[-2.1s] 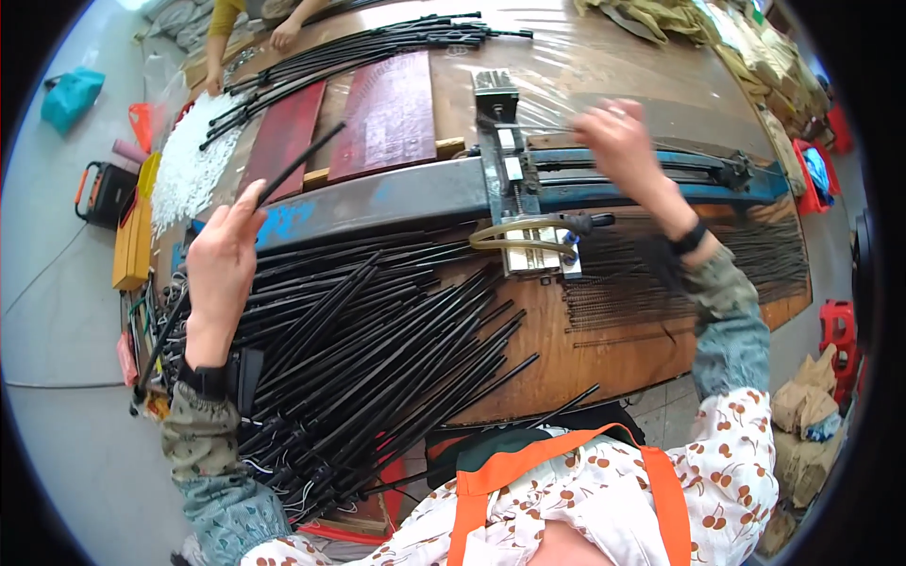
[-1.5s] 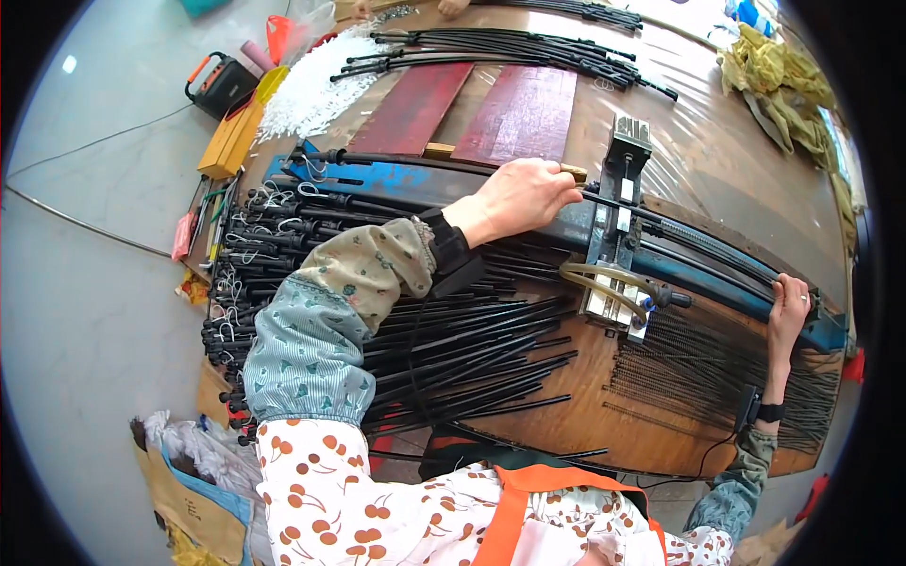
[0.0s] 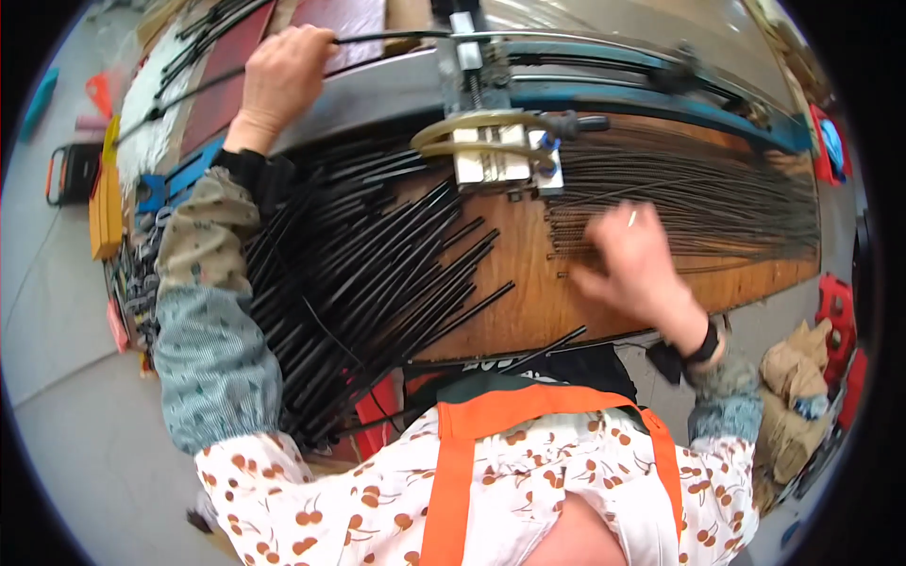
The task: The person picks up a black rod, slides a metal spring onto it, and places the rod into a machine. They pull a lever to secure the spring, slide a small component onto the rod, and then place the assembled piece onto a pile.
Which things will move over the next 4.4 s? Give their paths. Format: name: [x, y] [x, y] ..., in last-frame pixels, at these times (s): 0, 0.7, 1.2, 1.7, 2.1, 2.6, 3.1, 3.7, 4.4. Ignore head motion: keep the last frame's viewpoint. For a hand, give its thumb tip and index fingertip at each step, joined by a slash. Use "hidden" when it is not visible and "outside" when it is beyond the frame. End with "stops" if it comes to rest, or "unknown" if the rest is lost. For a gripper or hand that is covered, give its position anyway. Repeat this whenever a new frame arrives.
black rod 2: hidden [353, 340] [370, 312] [588, 76] [524, 50] [369, 112] [349, 120] [115, 174] [194, 157]
long metal spring 2: hidden hidden [693, 242] [744, 226] [751, 209] [720, 187] [722, 185] outside [543, 27]
left hand: [350, 45]/[347, 34] [428, 268]/[423, 268] [496, 286]/[502, 268] [578, 90]/[646, 81] [534, 65]/[599, 48] [420, 121]/[483, 84] [396, 126]/[464, 77] [130, 140]/[123, 101] [243, 132]/[250, 96]
right hand: [589, 252]/[597, 225] [589, 210]/[584, 208] [586, 242]/[571, 217] [718, 157]/[743, 135] [699, 168]/[706, 150] [649, 143]/[649, 128] [653, 154]/[678, 122] [481, 20]/[478, 17] [670, 59]/[665, 50]

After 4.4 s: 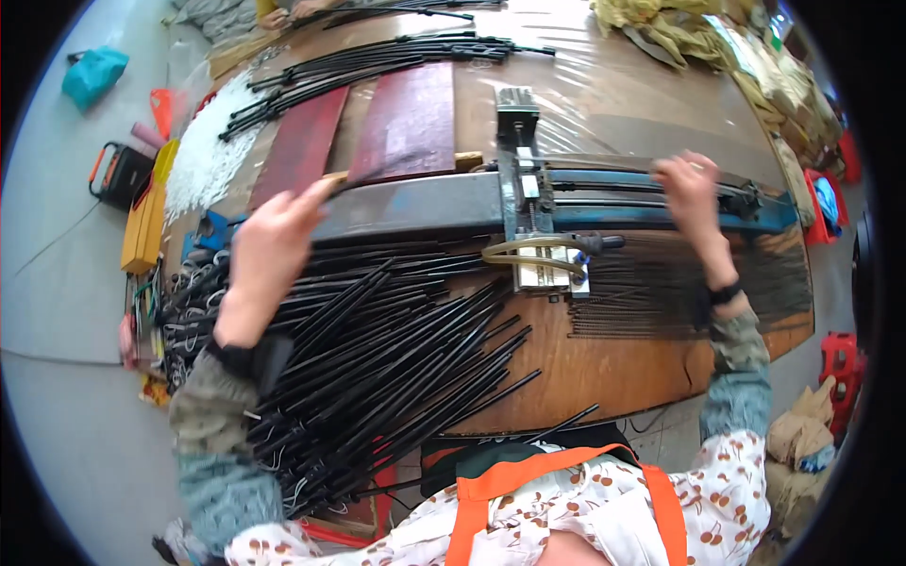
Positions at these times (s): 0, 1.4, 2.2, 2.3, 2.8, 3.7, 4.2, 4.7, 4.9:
black rod 2: [276, 219] [409, 189] hidden hidden hidden hidden hidden hidden hidden
black rod 3: hidden hidden hidden [374, 412] [419, 431] [448, 359] [577, 185] [522, 174] [498, 202]
long metal spring 2: [566, 153] [653, 181] hidden hidden hidden hidden hidden hidden hidden
long metal spring 3: hidden hidden hidden hidden [659, 322] [691, 331] [745, 281] [708, 274] [696, 277]
metal sliding carriage: [739, 201] [563, 183] hidden hidden hidden hidden [750, 207] stops
left hand: [324, 211]/[337, 181] [470, 181]/[450, 186] [470, 357]/[451, 350] [472, 353]/[454, 348] [524, 368]/[522, 356] [533, 367]/[540, 350] [587, 203]/[633, 188] [549, 189]/[594, 175] [522, 221]/[566, 201]
right hand: [664, 174]/[660, 167] [613, 257]/[611, 245] [592, 328]/[585, 320] [592, 319]/[585, 314] [573, 312]/[567, 318] [600, 338]/[596, 312] [696, 247]/[720, 219] [692, 243]/[678, 230] [659, 253]/[646, 254]

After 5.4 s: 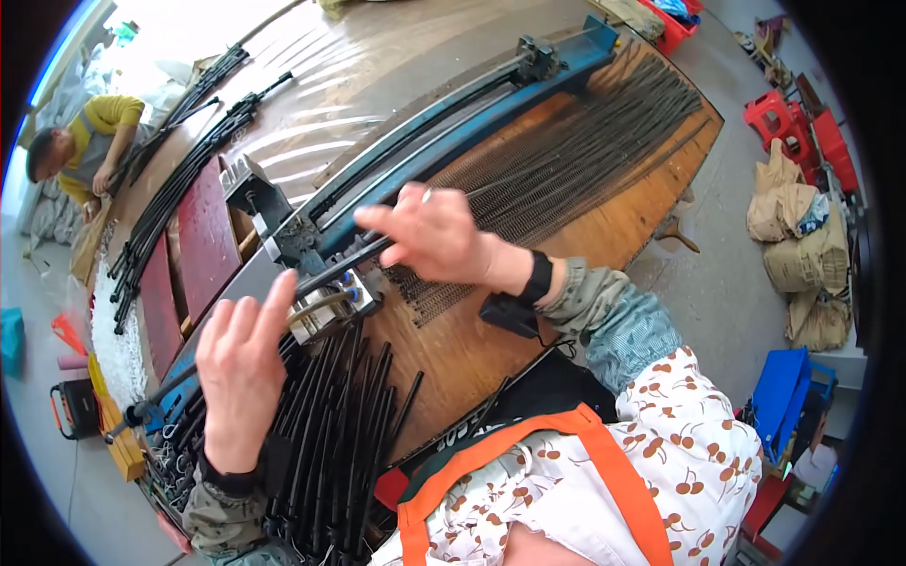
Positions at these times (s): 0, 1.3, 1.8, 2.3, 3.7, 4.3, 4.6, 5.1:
black rod 3: [241, 325] [174, 367] [200, 321] [211, 309] hidden hidden hidden hidden
black rod 4: hidden hidden hidden hidden [336, 459] [342, 469] [299, 426] [267, 274]
long metal spring 3: [495, 219] [363, 149] [407, 121] [359, 155] hidden hidden hidden hidden
long metal spring 4: hidden hidden hidden hidden hidden [491, 243] [531, 247] [545, 175]
left hand: [251, 324]/[268, 274] [199, 336]/[190, 313] [261, 259]/[256, 260] [267, 257]/[251, 259] [364, 376]/[358, 377] [384, 406]/[376, 391] [378, 378]/[375, 360] [291, 266]/[302, 221]
right hand: [382, 239]/[370, 206] [450, 90]/[442, 86] [481, 76]/[481, 72] [473, 103]/[454, 91] [423, 279]/[415, 277] [439, 297]/[421, 295] [462, 298]/[420, 300] [484, 188]/[481, 134]

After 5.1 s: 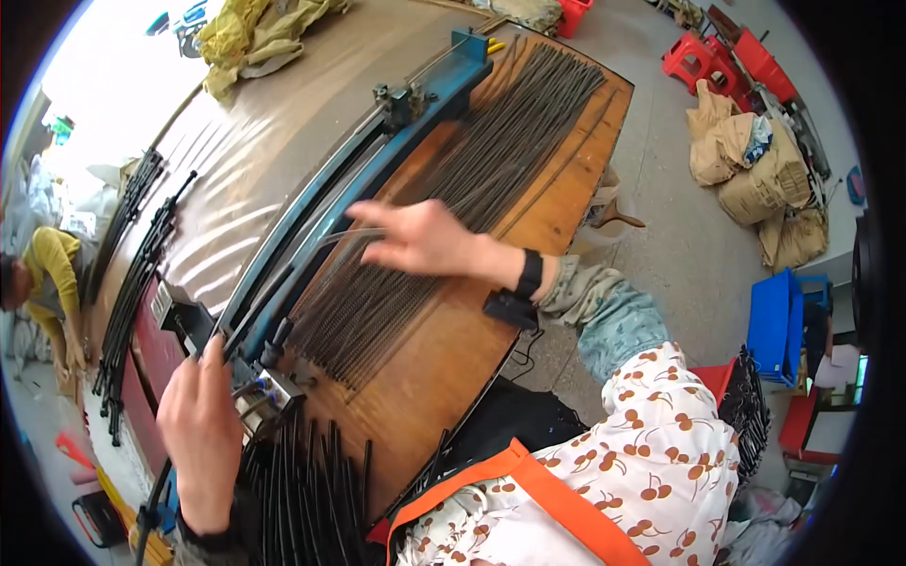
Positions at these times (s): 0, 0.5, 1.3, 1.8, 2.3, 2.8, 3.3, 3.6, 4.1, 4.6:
black rod 4: [198, 396] [186, 386] [189, 471] [118, 504] [153, 528] [154, 516] [175, 425] [178, 429] [182, 415] [193, 410]
long metal spring 4: [432, 226] [418, 217] [346, 273] [216, 228] [130, 274] [192, 314] [315, 195] [306, 205] [265, 249] [275, 245]
metal sliding carriage: [398, 105] [398, 105] [398, 105] [398, 105] [398, 105] [398, 105] [353, 145] [325, 174] [279, 229] [242, 308]
left hand: [216, 385]/[212, 348] [208, 361]/[214, 319] [204, 455]/[194, 418] [112, 487]/[96, 471] [153, 518]/[136, 504] [155, 497]/[136, 480] [203, 367]/[197, 370] [207, 368]/[205, 370] [203, 367]/[202, 376] [206, 369]/[203, 380]
right hand: [375, 259]/[359, 207] [334, 236]/[317, 207] [293, 325]/[268, 301] [257, 273]/[257, 270] [173, 356]/[170, 356] [212, 299]/[210, 297] [357, 141]/[359, 135] [353, 144]/[359, 137] [321, 280]/[301, 269] [312, 317]/[298, 314]

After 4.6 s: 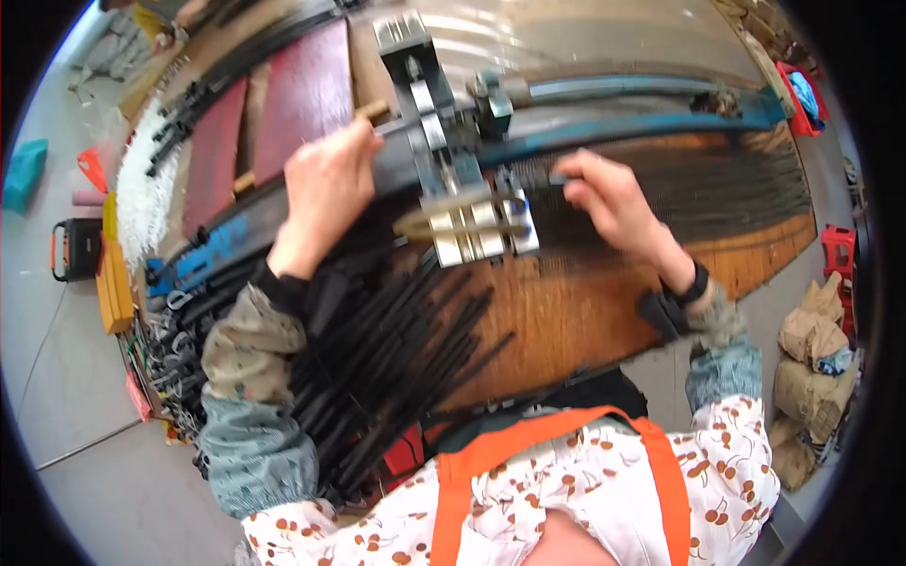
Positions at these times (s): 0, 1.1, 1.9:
black rod 5: hidden [398, 417] [441, 116]
long metal spring 5: hidden [629, 255] [732, 180]
black machine lever: [552, 178] hidden [573, 176]
metal sliding carriage: [490, 106] hidden [747, 109]
left hand: [382, 134]/[363, 143] [469, 357]/[464, 352] [443, 140]/[522, 93]
right hand: [566, 177]/[557, 163] [522, 261]/[511, 258] [647, 129]/[668, 92]

